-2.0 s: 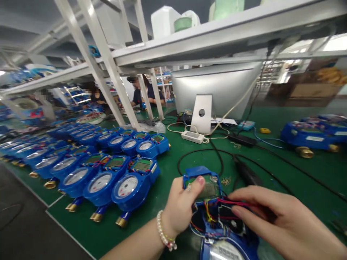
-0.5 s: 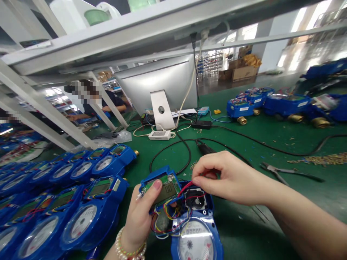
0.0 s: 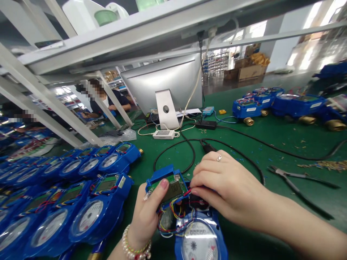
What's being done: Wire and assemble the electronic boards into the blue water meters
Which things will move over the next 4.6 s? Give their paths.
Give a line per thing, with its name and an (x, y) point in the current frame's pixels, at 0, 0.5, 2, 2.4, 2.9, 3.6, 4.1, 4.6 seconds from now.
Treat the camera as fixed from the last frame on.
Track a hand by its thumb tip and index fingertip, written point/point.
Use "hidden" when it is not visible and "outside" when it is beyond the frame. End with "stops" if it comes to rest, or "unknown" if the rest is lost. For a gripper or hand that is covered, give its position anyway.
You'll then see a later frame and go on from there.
left hand: (168, 180)/(177, 188) (171, 177)/(179, 177) (175, 193)/(181, 187) (180, 216)/(186, 192) (183, 219)/(188, 202) (174, 192)/(180, 176) (178, 192)/(184, 182) (181, 199)/(188, 192)
right hand: (192, 188)/(194, 192) (193, 187)/(196, 193) (199, 181)/(199, 188) (190, 190)/(190, 194) (186, 183)/(187, 185) (192, 196)/(187, 185) (187, 189)/(181, 185) (193, 193)/(189, 195)

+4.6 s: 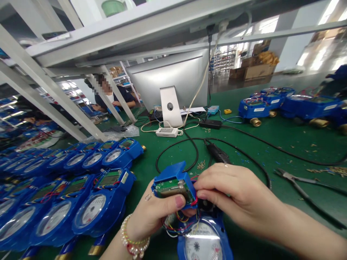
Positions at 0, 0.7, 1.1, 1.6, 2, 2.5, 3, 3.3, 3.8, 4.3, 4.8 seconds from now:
left hand: (186, 199)/(193, 192) (188, 201)/(194, 192) (189, 198)/(195, 192) (186, 201)/(192, 194) (186, 199)/(194, 187) (188, 199)/(197, 189) (188, 197)/(193, 192) (187, 197)/(193, 195) (188, 197)/(194, 192) (182, 193)/(192, 195) (181, 190)/(187, 189)
right hand: (199, 194)/(195, 195) (199, 197)/(194, 196) (199, 196)/(193, 194) (199, 194)/(194, 193) (202, 193)/(199, 197) (202, 199)/(199, 201) (202, 192)/(200, 198) (201, 200)/(200, 203) (202, 195)/(200, 201) (198, 192)/(193, 195) (193, 184)/(195, 187)

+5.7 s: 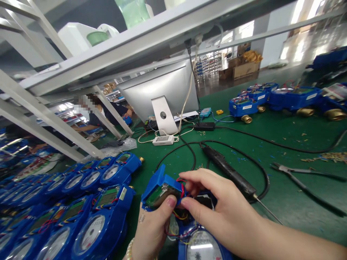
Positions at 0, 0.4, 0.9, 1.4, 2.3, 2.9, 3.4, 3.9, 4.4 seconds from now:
LCD circuit board in blue holder: (162, 191) (159, 193) (156, 203) (157, 199) (160, 203) (166, 204) (173, 210) (192, 197) (215, 198)
left hand: (174, 193)/(174, 185) (171, 196)/(169, 180) (173, 209)/(174, 195) (168, 212)/(173, 198) (175, 221)/(177, 206) unknown
right hand: (187, 197)/(180, 178) (188, 199)/(180, 190) (188, 207)/(175, 198) (183, 211)/(175, 203) (183, 196)/(189, 211) (193, 219)/(190, 208) (199, 233)/(196, 218) (207, 207)/(204, 208) (216, 208)/(211, 196)

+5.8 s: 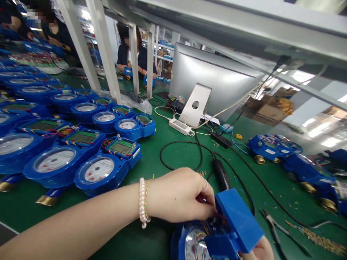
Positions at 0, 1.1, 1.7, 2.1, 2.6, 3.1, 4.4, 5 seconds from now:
LCD circuit board in blue holder: (235, 230) (224, 199) (219, 190) (217, 189) (222, 194) (219, 190) stops
left hand: (215, 215)/(213, 221) (223, 211)/(207, 211) (218, 194)/(199, 197) (212, 193)/(197, 196) (219, 197)/(204, 202) (215, 191)/(204, 200) stops
right hand: (228, 228)/(225, 211) (235, 210)/(227, 208) (209, 246)/(209, 230) (211, 217)/(204, 218) (226, 234)/(224, 226) (211, 238)/(211, 213) (207, 248)/(214, 216) (202, 247)/(212, 216)

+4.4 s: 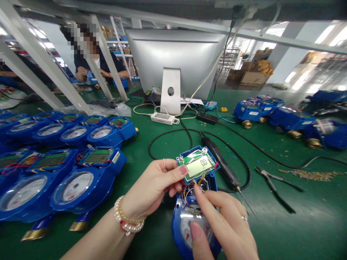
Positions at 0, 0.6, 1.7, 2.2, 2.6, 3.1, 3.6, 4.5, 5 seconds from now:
LCD circuit board in blue holder: (197, 164) (195, 163) (196, 164) (197, 163) (199, 165) (203, 167) (210, 174) (213, 184) (210, 177)
left hand: (192, 168)/(187, 178) (192, 167)/(185, 177) (192, 168)/(187, 177) (193, 166)/(187, 177) (195, 166)/(187, 177) (203, 165)/(188, 177) (191, 178)/(193, 182) (199, 188)/(192, 192) (188, 181)/(201, 187)
right hand: (197, 218)/(196, 188) (193, 219)/(195, 188) (193, 221)/(196, 188) (221, 199)/(214, 181) (202, 184)/(205, 143) (193, 189)/(188, 148) (199, 187)/(198, 157) (204, 199)/(205, 162) (201, 187)/(199, 160)

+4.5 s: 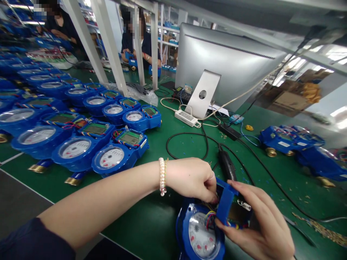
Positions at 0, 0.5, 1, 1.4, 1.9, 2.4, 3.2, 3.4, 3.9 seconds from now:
LCD circuit board in blue holder: (234, 207) (231, 199) (231, 195) (231, 195) (229, 196) (227, 196) stops
left hand: (217, 203)/(208, 203) (208, 193)/(219, 203) (212, 239)/(215, 214) (207, 223)/(201, 208) (210, 204)/(203, 200) (209, 204)/(206, 201) (197, 206)/(206, 204) (195, 205)/(203, 207) (205, 199)/(198, 198)
right hand: (218, 215)/(233, 184) (219, 203)/(223, 177) (217, 200)/(221, 175) (216, 199)/(221, 176) (214, 200)/(221, 176) (212, 200)/(220, 176) (215, 200)/(222, 177) (215, 200)/(222, 176) (212, 201)/(219, 177)

